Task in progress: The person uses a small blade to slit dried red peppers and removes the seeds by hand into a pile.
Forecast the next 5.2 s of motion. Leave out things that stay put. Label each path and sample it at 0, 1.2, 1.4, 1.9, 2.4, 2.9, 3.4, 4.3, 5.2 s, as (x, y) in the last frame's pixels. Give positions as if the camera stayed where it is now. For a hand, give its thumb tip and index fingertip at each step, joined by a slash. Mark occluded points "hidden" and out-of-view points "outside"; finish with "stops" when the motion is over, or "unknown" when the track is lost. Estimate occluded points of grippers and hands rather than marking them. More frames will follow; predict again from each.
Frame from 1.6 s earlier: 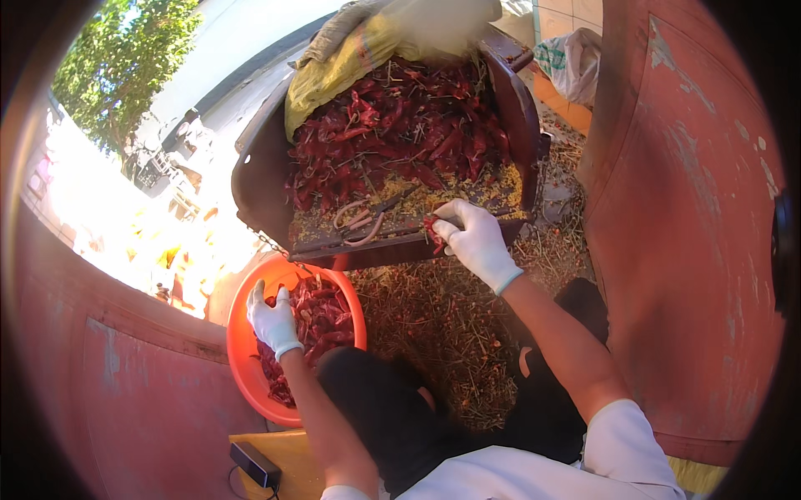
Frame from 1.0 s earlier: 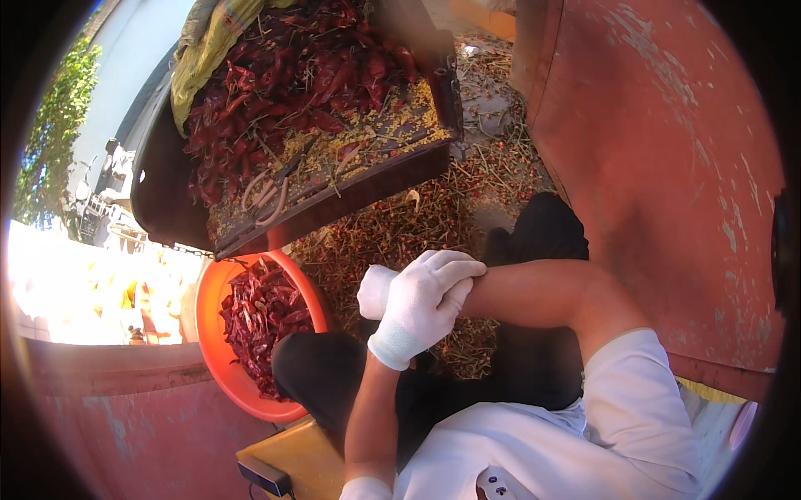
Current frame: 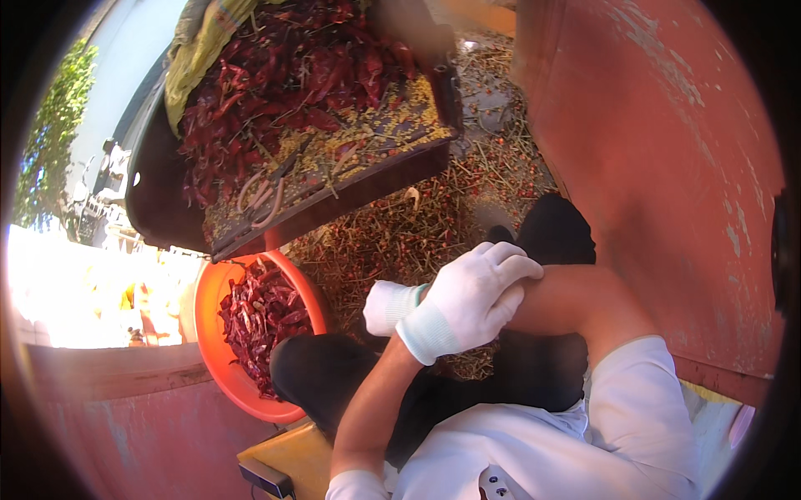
metal scissors: (270, 185) (283, 194) (269, 182) (274, 191) (320, 195) (315, 203) (319, 202) (271, 190) (230, 198)
small dried red pepper: hidden (346, 178) (339, 163) (335, 163) (331, 170) (327, 178) (319, 183) (333, 169) (272, 222)
left hand: (514, 292)/(534, 274) (290, 228)/(268, 204) (278, 215)/(258, 192) (303, 210)/(288, 168) (327, 210)/(309, 179) (325, 221)/(303, 178) (329, 224)/(310, 195) (266, 192)/(255, 175) (252, 210)/(259, 191)
right hand: (422, 304)/(420, 301) (338, 166)/(339, 160) (341, 155)/(338, 150) (336, 159)/(331, 150) (329, 175)/(324, 164) (326, 176)/(327, 168) (322, 181)/(322, 176) (340, 168)/(341, 161) (340, 95)/(344, 77)

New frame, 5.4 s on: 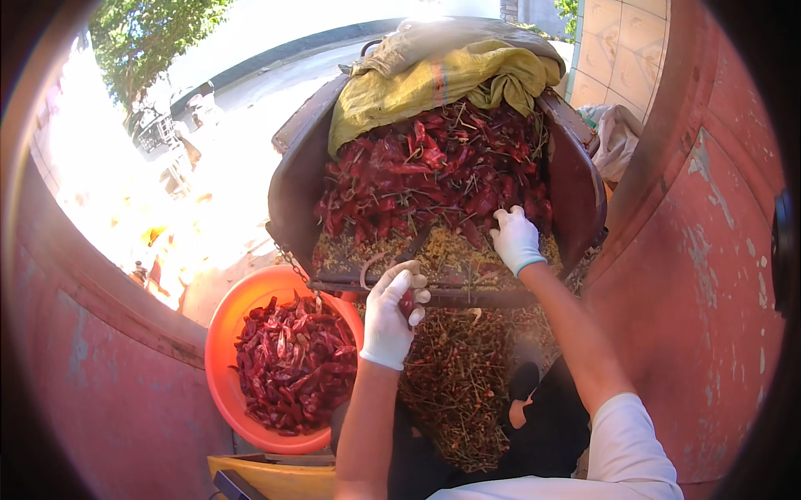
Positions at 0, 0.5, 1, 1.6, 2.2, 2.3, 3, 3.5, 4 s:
dried red pepper: hidden (512, 234) (432, 276) (456, 297) (435, 295) (434, 293) (445, 312) hidden hidden
dried red pepper: hidden hidden hidden hidden hidden hidden (522, 224) (452, 283) (445, 297)
left hand: (405, 273)/(414, 264) (437, 273)/(444, 269) (445, 277)/(443, 274) (464, 307)/(456, 301) (440, 290)/(441, 266) (436, 287)/(438, 262) (445, 280)/(452, 272) (462, 291)/(455, 269) (454, 303)/(445, 296)
right hand: (495, 227)/(501, 217) (517, 257)/(517, 246) (457, 307)/(456, 293) (466, 291)/(462, 288) (508, 225)/(507, 214) (508, 209)/(512, 197) (520, 232)/(519, 232) (461, 294)/(455, 308) (460, 303)/(454, 287)

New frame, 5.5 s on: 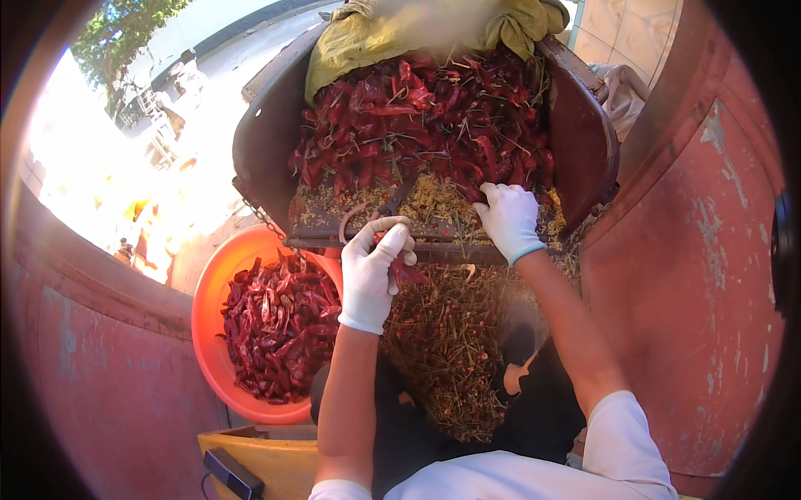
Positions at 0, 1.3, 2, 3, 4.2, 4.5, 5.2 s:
handful of dried red peppers: (400, 265) hidden (410, 263) hidden hidden (417, 270) (427, 305)
long dried red pepper: hidden hidden hidden (438, 248) (446, 283) (443, 277) (446, 269)
left hand: (397, 227)/(402, 224) (439, 260)/(433, 250) (414, 239)/(414, 218) (439, 259)/(429, 248) (447, 256)/(444, 245) (437, 247)/(436, 238) (452, 259)/(444, 246)
right hand: (476, 205)/(486, 193) (442, 243)/(448, 240) (492, 189)/(490, 184) (438, 250)/(454, 243) (460, 226)/(460, 255) (452, 220)/(451, 247) (456, 251)/(463, 250)

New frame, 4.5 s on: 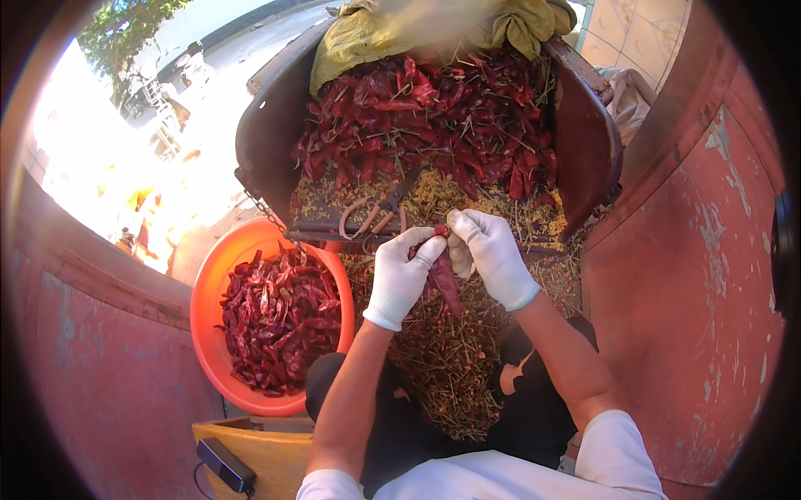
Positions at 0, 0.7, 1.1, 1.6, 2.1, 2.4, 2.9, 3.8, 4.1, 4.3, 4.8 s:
handful of dried red peppers: (419, 265) (428, 300) (427, 291) (426, 279) (422, 287) (428, 300) hidden hidden hidden hidden hidden
long dried red pepper: (444, 272) (448, 265) (442, 262) (434, 258) (446, 266) (457, 288) (454, 250) (465, 226) (456, 243) (463, 261) (477, 256)
left hand: (440, 242)/(439, 234) (455, 255)/(447, 242) (450, 257)/(445, 250) (433, 241)/(436, 235) (427, 238)/(433, 237) (442, 250)/(448, 254) (451, 258)/(445, 249) (268, 250)/(252, 242) (419, 241)/(411, 219) (452, 242)/(443, 224) (461, 254)/(462, 231)
right hand: (456, 216)/(454, 243) (459, 247)/(466, 247) (459, 248)/(463, 263) (455, 223)/(447, 251) (448, 237)/(444, 227) (456, 249)/(451, 238) (462, 235)/(454, 241) (484, 202)/(476, 202) (471, 216)/(465, 219) (465, 228)/(460, 223) (481, 247)/(478, 231)

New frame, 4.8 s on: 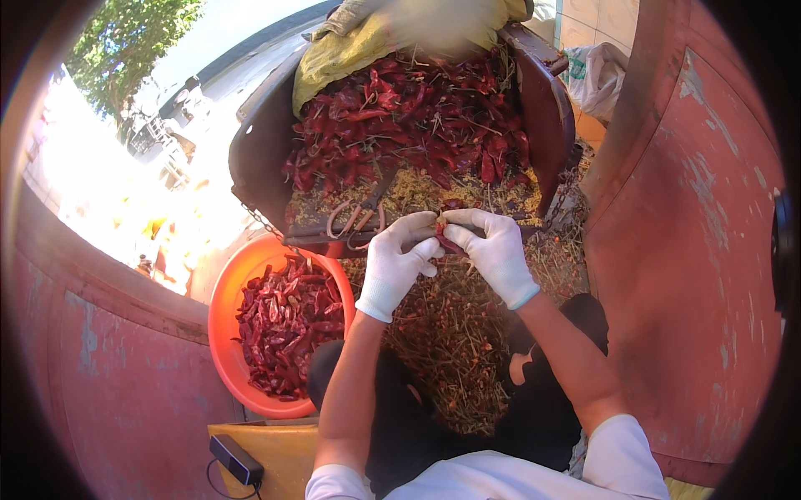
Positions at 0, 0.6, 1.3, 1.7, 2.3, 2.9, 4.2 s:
metal scissors: (368, 209) (368, 209) (363, 210) (361, 224) (412, 255) (425, 247) (427, 254)
long dried red pepper: (447, 240) (439, 247) (449, 263) (450, 241) (463, 233) (444, 235) hidden
left hand: (429, 239)/(430, 219) (431, 250)/(430, 237) (358, 240)/(340, 222) (362, 254)/(342, 227) (429, 253)/(418, 230) (424, 261)/(421, 232) (427, 267)/(424, 245)
right hand: (448, 230)/(445, 216) (439, 252)/(440, 240) (442, 234)/(433, 232) (452, 222)/(444, 220) (465, 223)/(464, 219) (459, 241)/(455, 228) (451, 251)/(450, 246)

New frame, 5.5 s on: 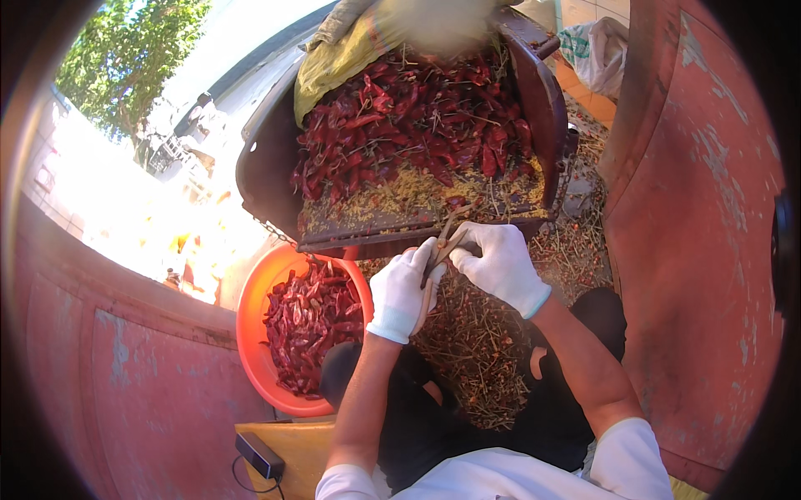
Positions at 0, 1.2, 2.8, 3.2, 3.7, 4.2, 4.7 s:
metal scissors: (436, 254) (377, 227) (373, 212) stops
left hand: (434, 275)/(430, 243) (377, 236)/(374, 211) (495, 339)/(502, 333) (523, 353)/(539, 353) (537, 368)/(557, 364) (513, 385)/(529, 371) (516, 385)/(528, 370)
right hand: (456, 252)/(453, 244) (461, 224)/(458, 226) (435, 346)/(435, 341) (442, 366)/(442, 361) (452, 377)/(451, 372) (463, 379)/(462, 373) (469, 376)/(468, 370)

